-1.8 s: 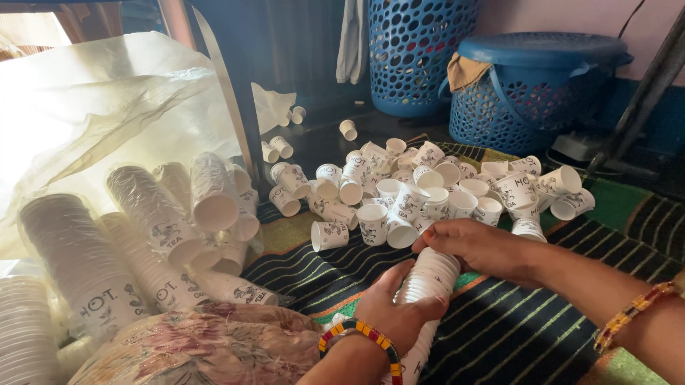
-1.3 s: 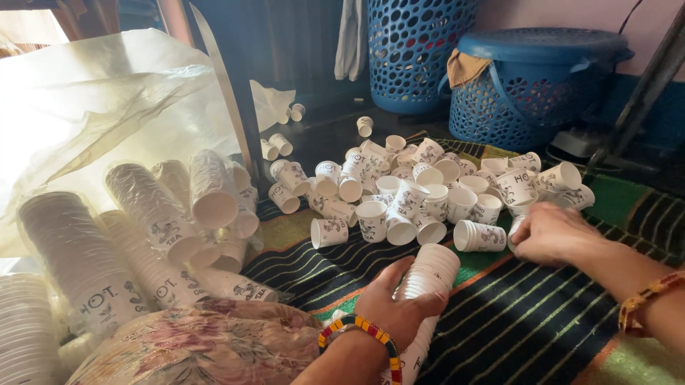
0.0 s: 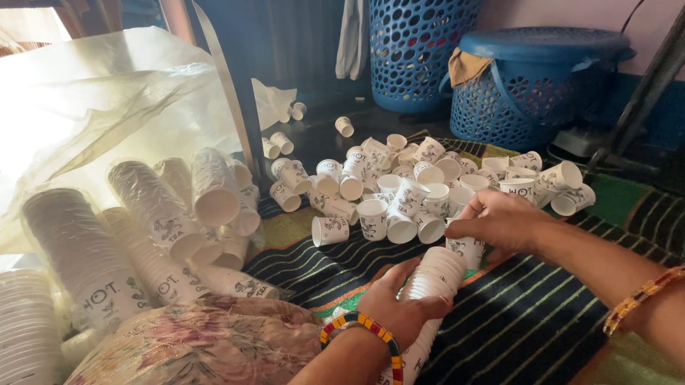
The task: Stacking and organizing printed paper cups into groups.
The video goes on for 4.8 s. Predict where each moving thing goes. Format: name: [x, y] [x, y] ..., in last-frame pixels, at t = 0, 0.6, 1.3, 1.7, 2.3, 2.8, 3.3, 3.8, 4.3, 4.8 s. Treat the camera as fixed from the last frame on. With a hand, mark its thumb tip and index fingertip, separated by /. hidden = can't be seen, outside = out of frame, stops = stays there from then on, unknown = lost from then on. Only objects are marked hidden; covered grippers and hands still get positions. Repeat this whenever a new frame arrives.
printed paper cup: [466, 245] [460, 248] [450, 256] hidden hidden hidden hidden hidden hidden hidden
left hand: [452, 304]/[415, 263] [451, 306]/[419, 264] [451, 301]/[418, 261] [451, 302]/[416, 261] [452, 303]/[420, 261] [452, 305]/[419, 261] [451, 307]/[416, 264] [450, 307]/[414, 262] [435, 300]/[424, 268] [439, 301]/[426, 267]
right hand: [443, 233]/[464, 230] [441, 233]/[452, 236] [429, 234]/[432, 251] [439, 215]/[446, 246] [462, 259]/[456, 216] [460, 260]/[462, 219] [446, 226]/[457, 227] [432, 226]/[442, 262] [453, 219]/[464, 249] [516, 225]/[509, 205]

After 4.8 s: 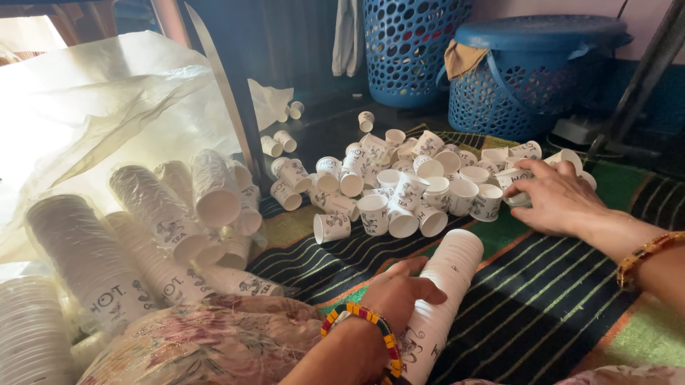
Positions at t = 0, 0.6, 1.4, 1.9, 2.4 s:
paper cup printed HOT: [513, 182] [479, 237] hidden hidden hidden
printed paper cup: [519, 200] [519, 200] [525, 230] [489, 222] [478, 238]
left hand: [439, 293]/[426, 260] [438, 298]/[429, 263] [439, 301]/[427, 264] [440, 301]/[430, 265] [439, 276]/[423, 254]
right hand: [516, 215]/[509, 197] [473, 227]/[465, 227] [515, 248]/[508, 218] [473, 215]/[485, 223] [457, 217]/[468, 252]

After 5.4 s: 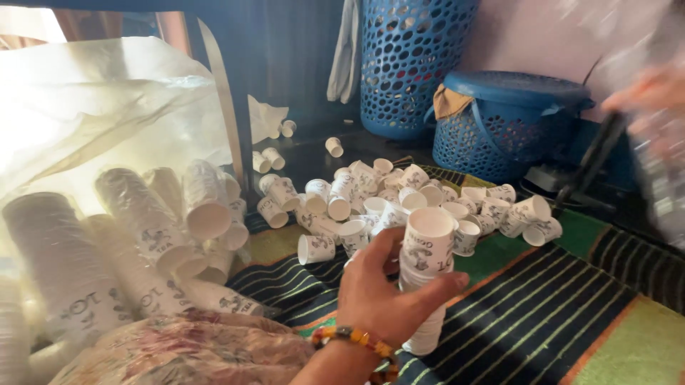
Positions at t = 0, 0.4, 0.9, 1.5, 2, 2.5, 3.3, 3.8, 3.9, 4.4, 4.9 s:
tall stack of printed paper cups: [426, 280] [446, 268] [463, 279] [463, 279] [463, 279] [463, 279] [469, 280] [465, 276] [473, 275] [459, 270] [460, 273]
clear plastic sleeve: [655, 134] [581, 191] [569, 183] [587, 64] [582, 122] [566, 154] [526, 187] [486, 218] [494, 226] [473, 232] [468, 254]
left hand: [461, 282]/[417, 237] [465, 285]/[429, 244] [484, 177]/[416, 167] [482, 79]/[485, 96] [470, 150]/[467, 159] [443, 241]/[446, 247] [421, 306]/[425, 310] [435, 294]/[395, 274] [448, 300]/[395, 263] [468, 311]/[433, 272] [455, 336]/[428, 296]
right hand: [658, 108]/[647, 112] [568, 160]/[558, 165] [549, 151]/[552, 137] [605, 111]/[548, 126] [580, 153]/[541, 158] [527, 230]/[520, 239] [481, 295]/[486, 306] [470, 323]/[468, 329] [470, 322]/[468, 327] [460, 327]/[457, 330] [481, 319]/[439, 266]

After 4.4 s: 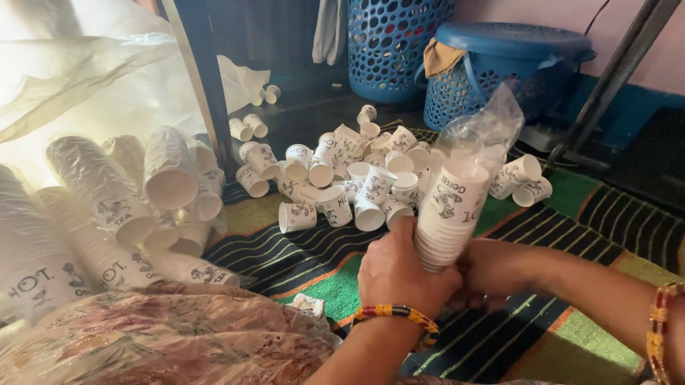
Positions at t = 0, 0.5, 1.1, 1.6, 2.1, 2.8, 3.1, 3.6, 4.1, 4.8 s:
tall stack of printed paper cups: [444, 230] [445, 234] [455, 222] [454, 222] [418, 210] [340, 244] [342, 250] [341, 247] [339, 245] [338, 239]
clear plastic sleeve: [460, 192] [455, 216] [461, 211] [459, 214] [418, 210] [336, 243] [343, 249] [341, 246] [339, 245] [338, 239]
left hand: [453, 272]/[418, 235] [441, 298]/[415, 260] [483, 243]/[427, 155] [474, 248]/[424, 192] [448, 265]/[389, 234] [379, 223]/[374, 234] [371, 225]/[374, 233] [370, 222]/[367, 235] stops
right hand: [447, 289]/[445, 294] [466, 278]/[425, 229] [435, 271]/[421, 247] [431, 289]/[415, 266] [439, 306]/[417, 273] [420, 251]/[411, 249] [426, 253]/[419, 250] [421, 207]/[411, 240] [423, 236]/[425, 241] [426, 219]/[416, 215]

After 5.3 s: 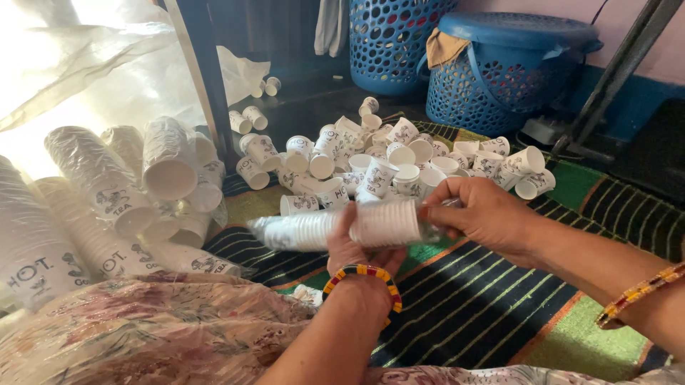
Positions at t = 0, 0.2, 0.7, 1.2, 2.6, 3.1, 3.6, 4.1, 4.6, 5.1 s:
tall stack of printed paper cups: [342, 228] [353, 228] [365, 230] [358, 240] [360, 172] [248, 218] [251, 240] stops
clear plastic sleeve: [342, 228] [353, 228] [365, 230] [358, 240] [360, 172] [248, 218] [251, 240] stops
bunch of loose printed paper cups: [363, 184] [363, 184] [363, 184] [363, 184] [363, 184] [363, 184] [363, 184] [386, 212] [414, 247] [400, 271]
left hand: [351, 204]/[367, 219] [346, 207]/[359, 222] [364, 215]/[367, 226] [363, 217]/[361, 226] [383, 199]/[342, 158] [307, 217]/[280, 195] [305, 142]/[295, 144] [370, 190]/[357, 180] [407, 303]/[400, 285] [368, 218]/[334, 240]
right hand: [424, 216]/[425, 216] [433, 212]/[432, 210] [439, 235]/[430, 226] [445, 187]/[427, 228] [462, 176]/[455, 184] [452, 187]/[450, 194] [446, 196]/[447, 199] [453, 195]/[453, 192] [459, 194]/[463, 186] [387, 296]/[381, 257]

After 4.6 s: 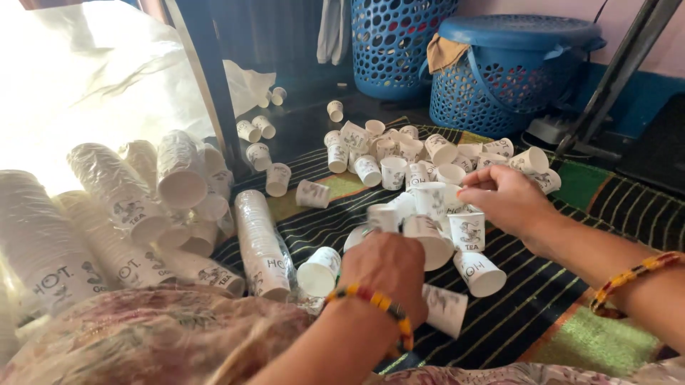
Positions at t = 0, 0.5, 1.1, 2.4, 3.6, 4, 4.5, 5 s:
bunch of loose printed paper cups: [412, 248] [394, 271] stops
printed paper cup: hidden [341, 214] [339, 221] [371, 229] [377, 237] [376, 240] [366, 232] [370, 232]
printed paper cup: hidden [388, 295] [400, 266] [401, 236] [394, 241] [394, 245] [402, 249] [402, 248]
printed paper cup: hidden hidden hidden [410, 282] [415, 288] [414, 288] [418, 249] [418, 250]
left hand: [409, 304]/[403, 286] [369, 222]/[337, 243] [353, 216]/[332, 213] [379, 219]/[368, 208] [379, 214]/[367, 220] [379, 217]/[367, 223] [382, 221]/[369, 218] [387, 221]/[373, 224]
right hand: [461, 196]/[465, 188] [390, 296]/[384, 259] [407, 300]/[385, 253] [393, 211]/[376, 230] [421, 317]/[413, 267] [411, 316]/[400, 266] [403, 279]/[391, 232] [393, 278]/[386, 231]

